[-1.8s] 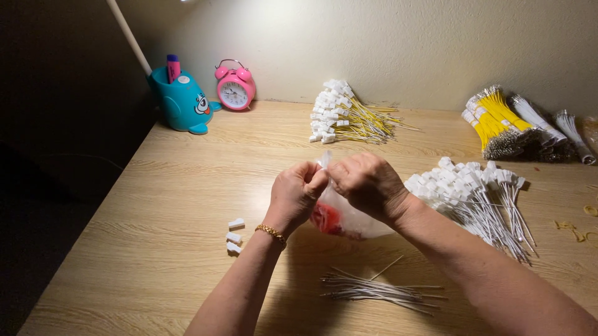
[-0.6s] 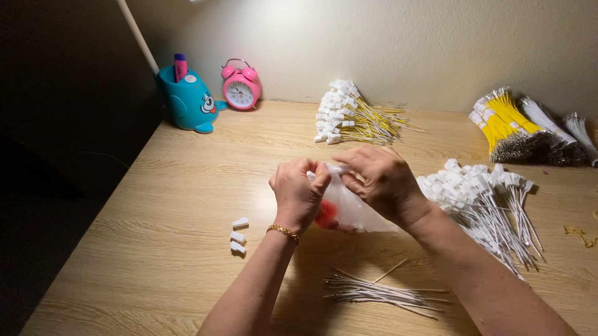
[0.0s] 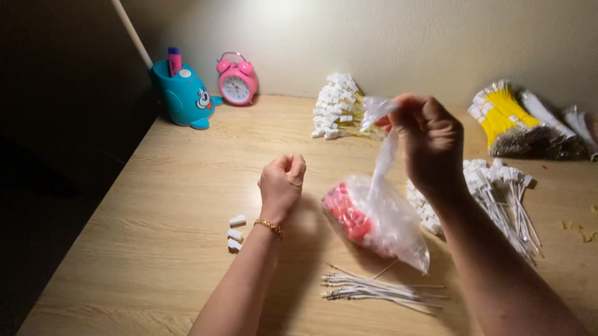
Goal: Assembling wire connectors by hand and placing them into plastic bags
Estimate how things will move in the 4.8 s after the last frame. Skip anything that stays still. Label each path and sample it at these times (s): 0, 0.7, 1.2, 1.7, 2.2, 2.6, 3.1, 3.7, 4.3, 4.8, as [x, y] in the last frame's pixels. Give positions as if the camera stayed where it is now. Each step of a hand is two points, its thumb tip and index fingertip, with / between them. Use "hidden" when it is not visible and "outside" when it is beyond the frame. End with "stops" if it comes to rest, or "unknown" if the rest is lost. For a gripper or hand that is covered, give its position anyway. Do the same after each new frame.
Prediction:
thin plastic bag with red parts: [376, 217] [366, 164] [350, 196] [350, 169] [374, 191] [376, 177] [379, 188] [359, 208] [369, 200] [377, 205]
clear zip bag of white connectors: hidden hidden hidden hidden hidden hidden hidden [341, 208] [342, 205] [363, 181]
left hand: [302, 161]/[304, 171] [282, 130]/[289, 106] [356, 127]/[349, 124] [248, 94]/[265, 106] [392, 147]/[342, 99] [398, 183]/[336, 138] [303, 148]/[308, 139] [284, 180]/[284, 166] [307, 192]/[320, 176] [322, 159]/[323, 148]
right hand: [391, 112]/[390, 112] [416, 41]/[422, 44] [355, 64]/[361, 58] [404, 106]/[398, 106] [378, 137]/[374, 129] [377, 133]/[373, 133] [458, 139]/[498, 116] [359, 209]/[359, 196] [383, 219]/[379, 211] [389, 202]/[387, 194]

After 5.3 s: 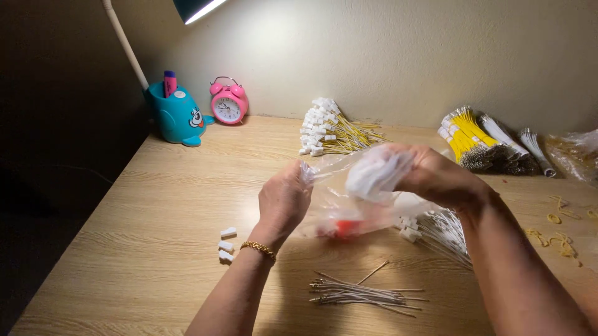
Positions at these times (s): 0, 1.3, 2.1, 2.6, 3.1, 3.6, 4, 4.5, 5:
thin plastic bag with red parts: [348, 205] [374, 200] [365, 209] [391, 172] [391, 180] [400, 184] [417, 172] [441, 233] [435, 179]
clear zip bag of white connectors: [376, 174] [260, 181] stops
left hand: [308, 182]/[302, 177] [353, 159]/[343, 179] [368, 154]/[349, 99] [400, 157]/[365, 81] [393, 176]/[378, 188] [398, 163]/[398, 158] [378, 157]/[390, 132] [451, 207]/[463, 207] [406, 176]/[423, 159]
right hand: [371, 189]/[360, 171] [401, 212]/[417, 145] [347, 142]/[364, 96] [402, 159]/[400, 136] [474, 122]/[452, 131] [441, 186]/[440, 179] [431, 201]/[424, 209] [438, 205]/[435, 210] [464, 173]/[475, 156]

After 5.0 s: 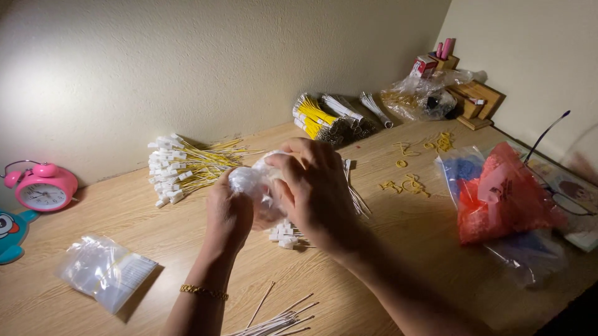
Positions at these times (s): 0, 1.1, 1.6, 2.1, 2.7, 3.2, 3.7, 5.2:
thin plastic bag with red parts: [262, 194] [289, 178] [332, 139] hidden hidden hidden hidden [291, 189]
clear zip bag of white connectors: [107, 272] [107, 272] [107, 272] [107, 272] [107, 272] [102, 278] [104, 283] [96, 293]
small bunch of loose white wires: [271, 324] [271, 324] [271, 324] [271, 324] [244, 332] outside stops
yellow rubber band: hidden hidden hidden [103, 279] [103, 279] [104, 281] [109, 298] hidden
left hand: [245, 198]/[256, 172] [287, 181]/[281, 166] [283, 177]/[279, 153] [164, 319]/[168, 297] [55, 299]/[23, 286] [96, 279]/[59, 265] [75, 273]/[78, 262] [43, 304]/[44, 289]
right hand: [271, 184]/[268, 166] [290, 182]/[298, 172] [365, 123]/[363, 120] [318, 194]/[311, 177] outside/[237, 331] [129, 292]/[129, 280] [116, 293]/[119, 286] [111, 311]/[125, 257]

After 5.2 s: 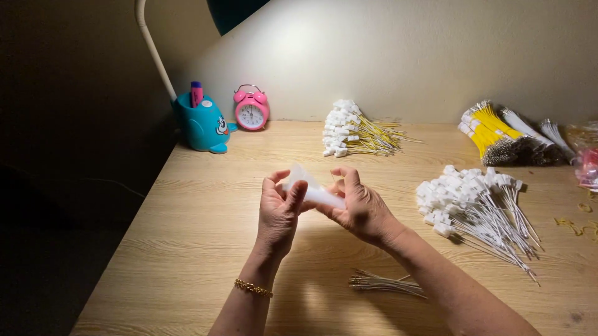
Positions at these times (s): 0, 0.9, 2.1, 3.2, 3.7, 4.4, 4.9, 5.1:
clear zip bag of white connectors: [313, 191] [342, 176] [358, 166] [344, 161] [332, 155] [318, 184] [292, 160] [272, 153]
left hand: [302, 180]/[287, 173] [321, 192]/[313, 179] [313, 182]/[325, 179] [341, 209]/[324, 188] [356, 210]/[334, 180] [278, 219]/[270, 187] [207, 179]/[217, 175] [176, 171]/[196, 169]
right hand: [321, 208]/[336, 175] [344, 173]/[338, 166] [362, 150]/[380, 141] [330, 165]/[330, 164] [341, 172]/[338, 178] [344, 163]/[341, 165] [345, 174]/[337, 172] [331, 212]/[333, 216]

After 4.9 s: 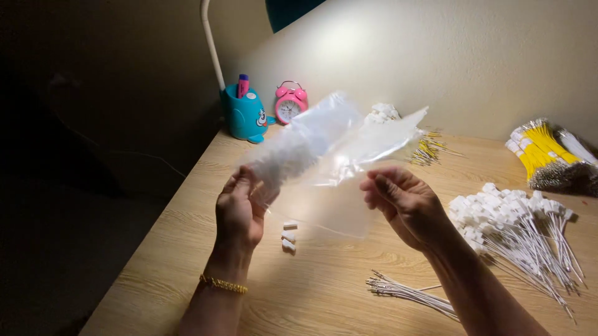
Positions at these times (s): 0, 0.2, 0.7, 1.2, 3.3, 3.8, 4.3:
clear zip bag of white connectors: [327, 159] [308, 150] [300, 178] [303, 186] hidden [358, 111] [352, 113]
left hand: [246, 167]/[255, 165] [220, 156]/[237, 156] [217, 123]/[240, 127] [252, 110]/[261, 128] [239, 181]/[246, 180] [255, 159]/[257, 160] [253, 153]/[260, 154]
right hand: [378, 179]/[371, 176] [359, 215]/[360, 220] [374, 193]/[381, 174] [342, 114]/[350, 144] unknown

